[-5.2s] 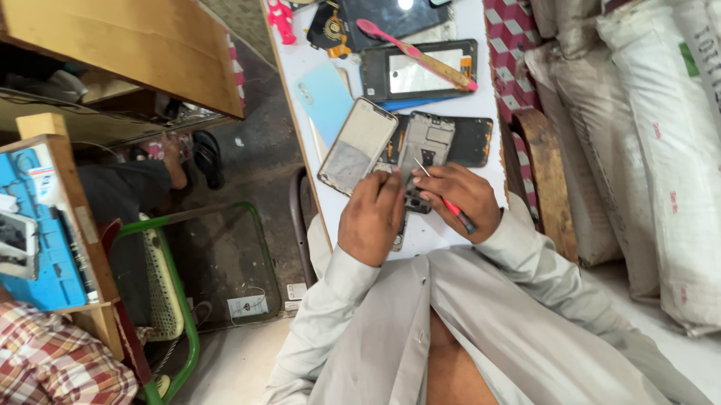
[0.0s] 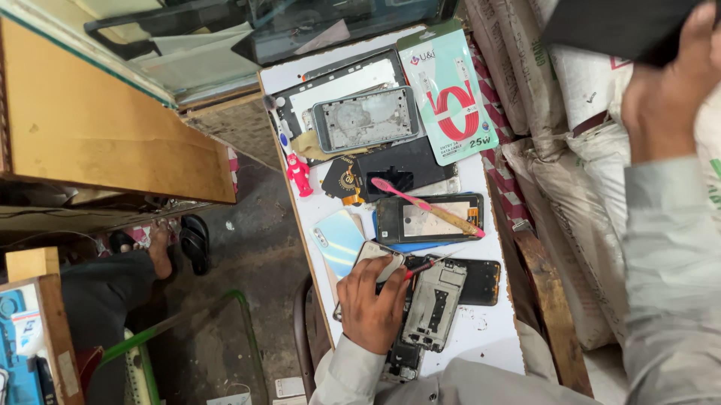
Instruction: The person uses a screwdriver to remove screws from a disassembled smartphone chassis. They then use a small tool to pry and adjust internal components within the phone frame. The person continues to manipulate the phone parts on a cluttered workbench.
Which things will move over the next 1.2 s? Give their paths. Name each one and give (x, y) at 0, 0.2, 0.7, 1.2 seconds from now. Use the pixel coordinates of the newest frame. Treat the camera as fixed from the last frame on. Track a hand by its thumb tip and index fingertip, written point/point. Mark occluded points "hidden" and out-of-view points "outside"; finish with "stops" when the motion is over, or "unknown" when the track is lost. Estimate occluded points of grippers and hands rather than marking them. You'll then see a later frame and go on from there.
red and black screwdriver: (419, 268) (419, 278) (427, 301) (437, 327)
black smartphone: (625, 23) (597, 137) outside outside
left hand: (404, 283)/(401, 268) (406, 292)/(404, 277) (420, 316)/(419, 303) (424, 340)/(421, 327)
right hand: (709, 4)/outside (653, 106)/(637, 96) (280, 373)/(277, 351) outside

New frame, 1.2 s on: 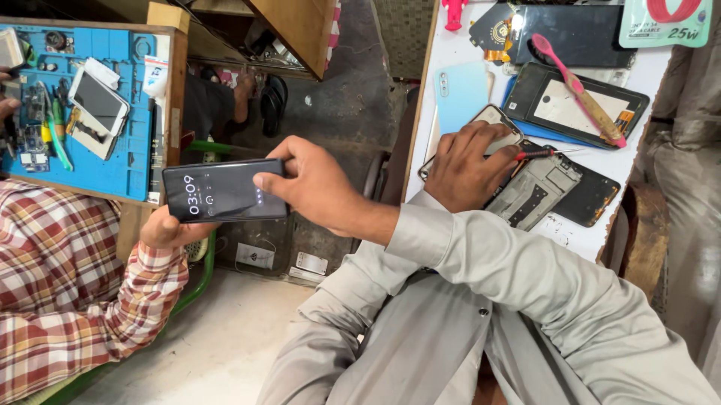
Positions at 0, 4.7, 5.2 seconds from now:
red and black screwdriver: (532, 155) (541, 97) (543, 97)
left hand: (508, 168)/(516, 150) (518, 110)/(528, 87) (522, 111)/(530, 88)

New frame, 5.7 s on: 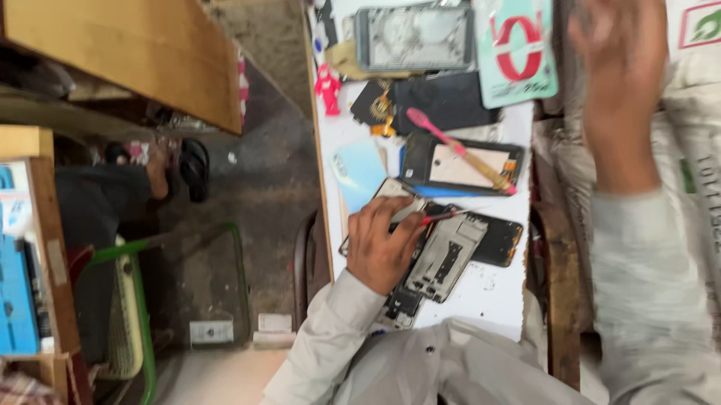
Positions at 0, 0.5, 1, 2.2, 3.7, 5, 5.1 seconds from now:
red and black screwdriver: (435, 218) (457, 283) outside (500, 347) (486, 339) (489, 338) (490, 332)
grey phone chassis frame: (446, 255) (446, 255) (446, 255) (441, 263) stops
left hand: (418, 229)/(419, 214) (439, 290)/(442, 280) (455, 385)/(450, 366) (446, 355)/(432, 296) stops
right hand: (587, 71)/(609, 23) (548, 322)/(566, 307) (535, 378)/(524, 363) (469, 321)/(474, 322) (458, 322)/(460, 317) stops

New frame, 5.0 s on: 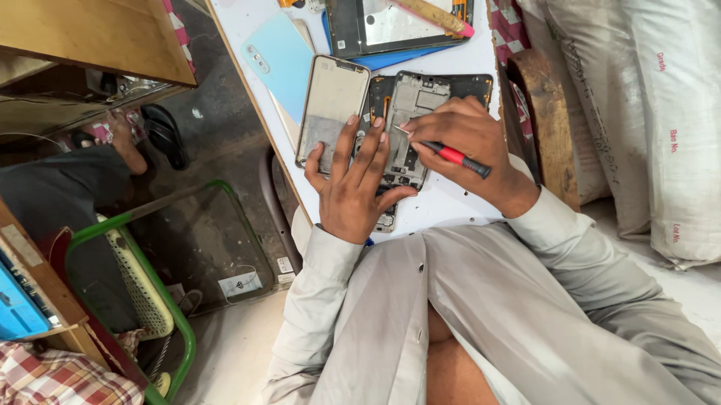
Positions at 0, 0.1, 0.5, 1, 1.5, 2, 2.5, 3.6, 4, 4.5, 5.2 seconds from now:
red and black screwdriver: (449, 154) (450, 147) (457, 171) (451, 194) stops
right hand: (416, 142)/(415, 132) (415, 143)/(415, 134) (418, 168)/(419, 159) (415, 183)/(417, 179) (416, 178)/(418, 173) stops

